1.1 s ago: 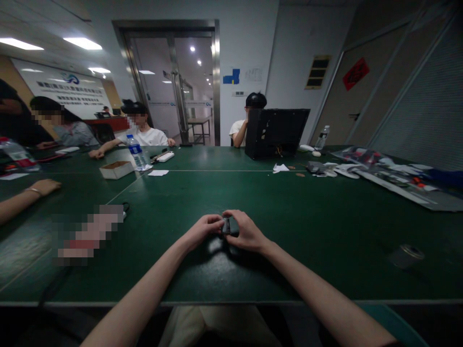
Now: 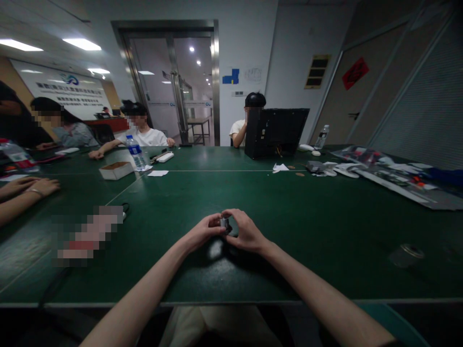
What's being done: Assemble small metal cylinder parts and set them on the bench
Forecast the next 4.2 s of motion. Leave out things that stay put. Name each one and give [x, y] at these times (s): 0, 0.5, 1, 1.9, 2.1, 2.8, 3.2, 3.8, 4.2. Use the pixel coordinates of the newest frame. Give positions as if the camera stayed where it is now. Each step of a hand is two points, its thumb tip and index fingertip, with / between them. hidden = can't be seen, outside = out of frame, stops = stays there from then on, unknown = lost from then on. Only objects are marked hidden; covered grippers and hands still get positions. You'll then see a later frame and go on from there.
left hand: [227, 231]/[231, 219] [227, 231]/[232, 220] [225, 231]/[232, 221] [227, 228]/[228, 222] [227, 225]/[226, 223] [227, 228]/[224, 222] [227, 235]/[225, 229] stops
right hand: [227, 235]/[222, 216] [225, 235]/[222, 216] [227, 235]/[223, 216] [227, 234]/[224, 215] [227, 234]/[224, 214] [229, 234]/[221, 218] [228, 227]/[224, 226] [236, 225]/[233, 224] [236, 234]/[233, 232]

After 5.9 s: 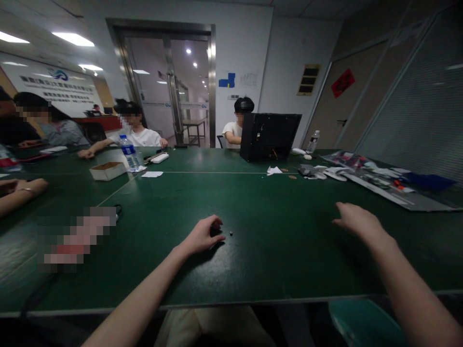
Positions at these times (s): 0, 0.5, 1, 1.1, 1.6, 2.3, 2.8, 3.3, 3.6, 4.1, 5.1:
tiny metal screw: [231, 233] [228, 230] [225, 226] [224, 225] [223, 223] [222, 224] [223, 223] [224, 222] [222, 221] [222, 222] [221, 226]
left hand: [225, 239]/[223, 228] [221, 237]/[221, 232] [224, 231]/[221, 231] [224, 229]/[222, 229] stops
right hand: [332, 218]/[333, 212] [232, 236]/[227, 234] [226, 222]/[226, 227] [226, 222]/[226, 227] [225, 222]/[226, 228] [225, 222]/[226, 229] [225, 220]/[227, 229] [226, 218]/[225, 225] [225, 221]/[224, 226] [225, 223]/[226, 227] [222, 226]/[224, 227]

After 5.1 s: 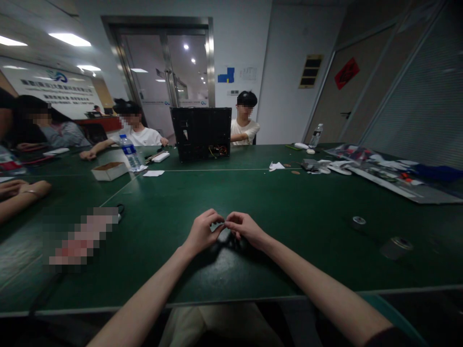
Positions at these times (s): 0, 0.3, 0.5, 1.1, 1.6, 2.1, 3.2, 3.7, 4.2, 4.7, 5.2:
larger metal cylinder: [396, 249] [396, 249] [396, 249] [396, 249] [396, 249] [396, 249] [381, 245] [238, 230] [224, 231] [223, 230] [223, 227]
tiny metal screw: [224, 224] [254, 210] [325, 199] [360, 215] [359, 218] [360, 218] hidden hidden hidden hidden hidden
right hand: [224, 224]/[227, 224] [257, 213]/[256, 212] [323, 203]/[323, 200] [364, 217]/[362, 215] [362, 218]/[361, 216] [364, 219]/[362, 216] [371, 246]/[371, 239] [241, 240]/[230, 221] [227, 241]/[220, 218] [223, 239]/[223, 230] [223, 236]/[222, 229]

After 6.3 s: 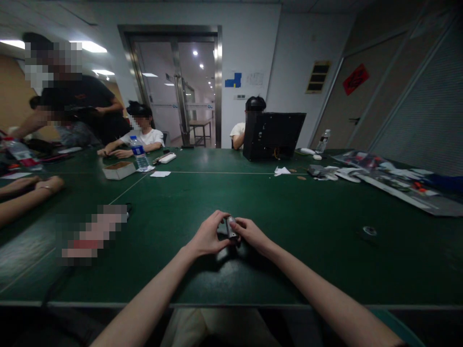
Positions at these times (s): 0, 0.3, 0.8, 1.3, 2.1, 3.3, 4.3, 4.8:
left hand: [234, 241]/[234, 219] [234, 238]/[232, 219] [235, 237]/[232, 216] [234, 236]/[230, 220] [234, 239]/[233, 219] [227, 237]/[232, 218] [227, 235]/[233, 218] [230, 241]/[235, 219]
right hand: [231, 223]/[229, 228] [232, 220]/[229, 228] [233, 222]/[228, 223] [233, 220]/[229, 225] [230, 230]/[226, 223] [228, 237]/[225, 222] stops

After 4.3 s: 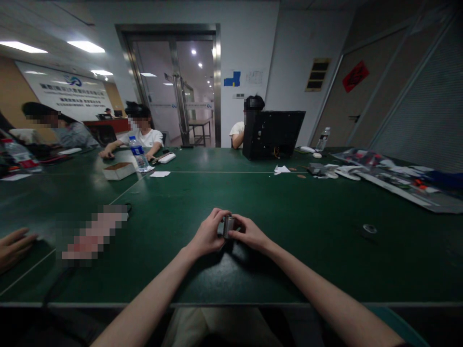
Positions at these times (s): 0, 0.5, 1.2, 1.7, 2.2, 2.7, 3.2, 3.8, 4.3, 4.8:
left hand: [226, 235]/[233, 217] [230, 240]/[234, 218] [231, 234]/[232, 226] [230, 230]/[231, 223] [229, 224]/[232, 220] [229, 224]/[235, 223] [230, 224]/[231, 225] [227, 226]/[231, 225] [231, 239]/[231, 228] [231, 239]/[234, 229]
right hand: [228, 234]/[225, 221] [230, 235]/[228, 220] [232, 237]/[230, 225] [231, 239]/[229, 222] [230, 240]/[227, 215] [233, 241]/[227, 218] [233, 240]/[226, 217] [228, 233]/[226, 221] [229, 228]/[229, 228] [230, 227]/[229, 229]

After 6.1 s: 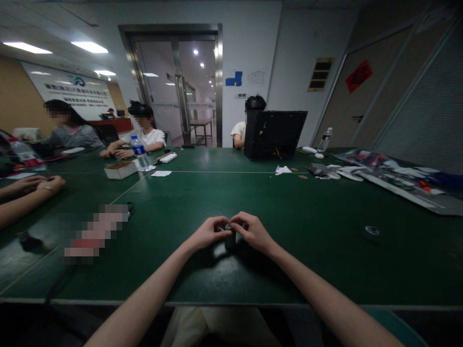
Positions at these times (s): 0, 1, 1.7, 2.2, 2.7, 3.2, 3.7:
tiny metal screw: hidden hidden hidden hidden [237, 221] [236, 234] hidden
left hand: [233, 234]/[234, 228] [228, 219]/[230, 229] [231, 232]/[233, 224] [232, 242]/[230, 229] [233, 241]/[230, 228] [232, 239]/[229, 227] [232, 236]/[228, 222]
right hand: [231, 226]/[230, 226] [226, 242]/[229, 221] [228, 247]/[228, 219] [230, 228]/[229, 228] [237, 223]/[236, 224] [240, 237]/[235, 236] [235, 236]/[229, 217]

